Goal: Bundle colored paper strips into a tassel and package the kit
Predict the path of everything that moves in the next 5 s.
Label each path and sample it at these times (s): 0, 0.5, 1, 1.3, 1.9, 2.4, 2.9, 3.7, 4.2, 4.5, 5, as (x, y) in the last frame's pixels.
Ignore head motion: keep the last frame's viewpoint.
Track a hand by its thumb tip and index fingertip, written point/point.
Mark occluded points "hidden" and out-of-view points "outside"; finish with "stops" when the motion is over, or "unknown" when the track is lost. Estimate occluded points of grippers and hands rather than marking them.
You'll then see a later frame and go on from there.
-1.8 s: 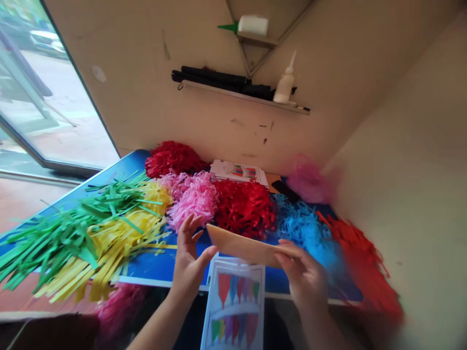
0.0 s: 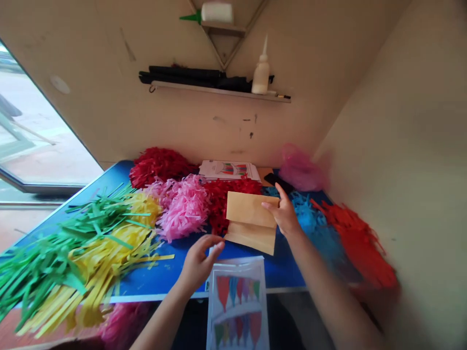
packaged tassel kit with printed card: (238, 306) (249, 332) (298, 332) (309, 324) (305, 327) (307, 332) (319, 340) (316, 338) (320, 331) (319, 331) (317, 328)
left hand: (223, 243)/(224, 241) (243, 309)/(254, 292) outside/(300, 337) (289, 324)/(311, 313) (289, 325)/(317, 319) (280, 335)/(301, 331) (287, 340)/(313, 335) outside/(316, 338) outside outside outside/(328, 340)
right hand: (263, 199)/(277, 181) (261, 307)/(277, 249) (307, 344)/(333, 293) (336, 324)/(354, 259) (392, 340)/(407, 284) (337, 328)/(362, 293) (345, 343)/(374, 286) outside outside outside outside/(339, 343)

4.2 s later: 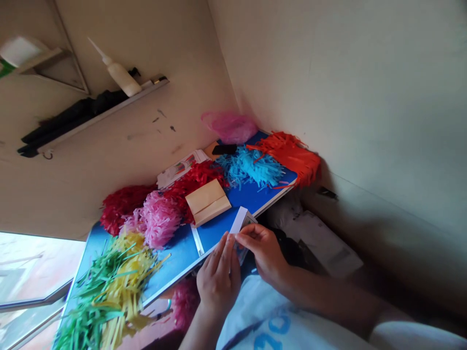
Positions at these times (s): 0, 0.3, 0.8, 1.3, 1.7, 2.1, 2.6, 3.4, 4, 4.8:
folded tan paper sheet: (208, 202) (208, 202) (208, 202) (208, 202) (208, 202) (208, 202) (208, 202) (203, 210) (198, 221) (205, 241)
packaged tassel kit with printed card: (242, 230) (241, 231) (237, 232) (216, 258) (175, 323) (164, 348) outside hidden hidden hidden
left hand: (233, 252)/(234, 236) (234, 253)/(235, 238) (231, 252)/(236, 232) (217, 262)/(218, 256) (174, 309)/(173, 280) (141, 320)/(151, 304) outside (186, 280)/(192, 277) (195, 278)/(202, 277) (202, 276)/(210, 277)
right hand: (235, 236)/(240, 237) (234, 235)/(242, 236) (239, 237)/(248, 228) (235, 250)/(234, 240) (214, 266)/(220, 254) (203, 283)/(209, 264) (190, 307)/(200, 296) (209, 188)/(215, 189) (209, 197)/(217, 194) (216, 206)/(225, 205)

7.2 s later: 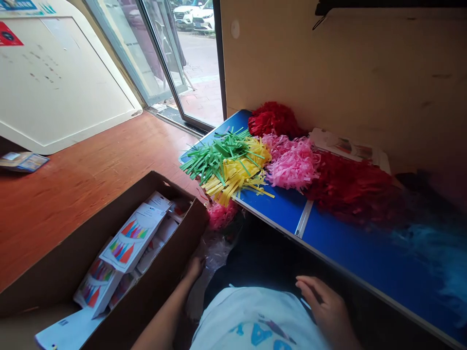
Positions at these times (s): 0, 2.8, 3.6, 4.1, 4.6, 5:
orange fringed tissue sheet: hidden outside outside outside outside (358, 227)
right hand: (298, 286)/(294, 283) outside outside outside outside (385, 236)/(372, 229)

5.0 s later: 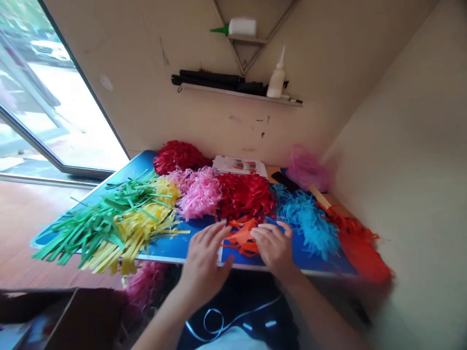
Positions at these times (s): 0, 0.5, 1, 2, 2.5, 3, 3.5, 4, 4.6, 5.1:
orange fringed tissue sheet: (242, 236) (251, 226) (227, 229) (246, 239) (245, 237) (246, 237) (245, 237) (244, 233) stops
left hand: (224, 251)/(228, 234) (233, 222)/(243, 212) (217, 243)/(232, 233) (231, 246)/(241, 243) (241, 251)/(247, 243) (234, 234)/(232, 237) (235, 230)/(229, 236) (237, 228)/(234, 228) (234, 236)/(240, 237) (233, 229)/(229, 236)
right hand: (257, 235)/(250, 233) (230, 247)/(232, 223) unknown

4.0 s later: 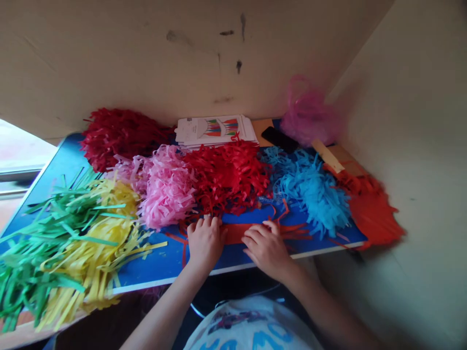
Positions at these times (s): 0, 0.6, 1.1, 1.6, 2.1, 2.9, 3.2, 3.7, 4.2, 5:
orange fringed tissue sheet: (234, 233) (234, 232) (232, 231) (233, 231) (234, 228) (232, 229) (231, 227) (234, 233) (236, 236) (241, 273)
left hand: (224, 227)/(220, 227) (222, 240)/(229, 237) (219, 231)/(217, 238) (220, 231)/(225, 231) (228, 231)/(228, 234) (219, 232)/(220, 232) (224, 233)/(231, 232) (221, 238)/(229, 236) (223, 236)/(222, 240) (235, 278)/(244, 276)
right hand: (246, 242)/(244, 240) (245, 237)/(247, 234) (248, 225)/(254, 229) (247, 228)/(247, 225) (244, 227)/(243, 226) (248, 223)/(252, 225) (242, 226)/(242, 229) (246, 229)/(245, 232) (251, 228)/(255, 231) (241, 272)/(239, 272)

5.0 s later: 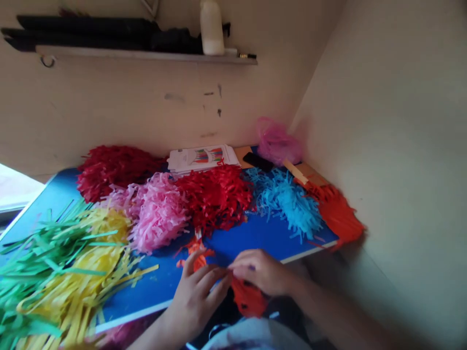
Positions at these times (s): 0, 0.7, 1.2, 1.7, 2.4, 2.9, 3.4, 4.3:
orange fringed tissue sheet: (232, 277) (228, 268) (226, 294) (230, 286) (233, 281) (238, 279) (226, 278) (223, 298)
left hand: (227, 282)/(235, 279) (227, 268)/(234, 262) (218, 260)/(220, 270) (228, 263)/(229, 266) (231, 268)/(234, 269) (248, 270)/(245, 272) (230, 278)/(232, 275) (234, 314)/(236, 318)
right hand: (232, 275)/(231, 279) (234, 265)/(234, 261) (265, 217)/(259, 216) (234, 262)/(229, 263) (238, 266)/(235, 268) (246, 268)/(245, 269) (233, 273)/(232, 273) (240, 310)/(233, 316)

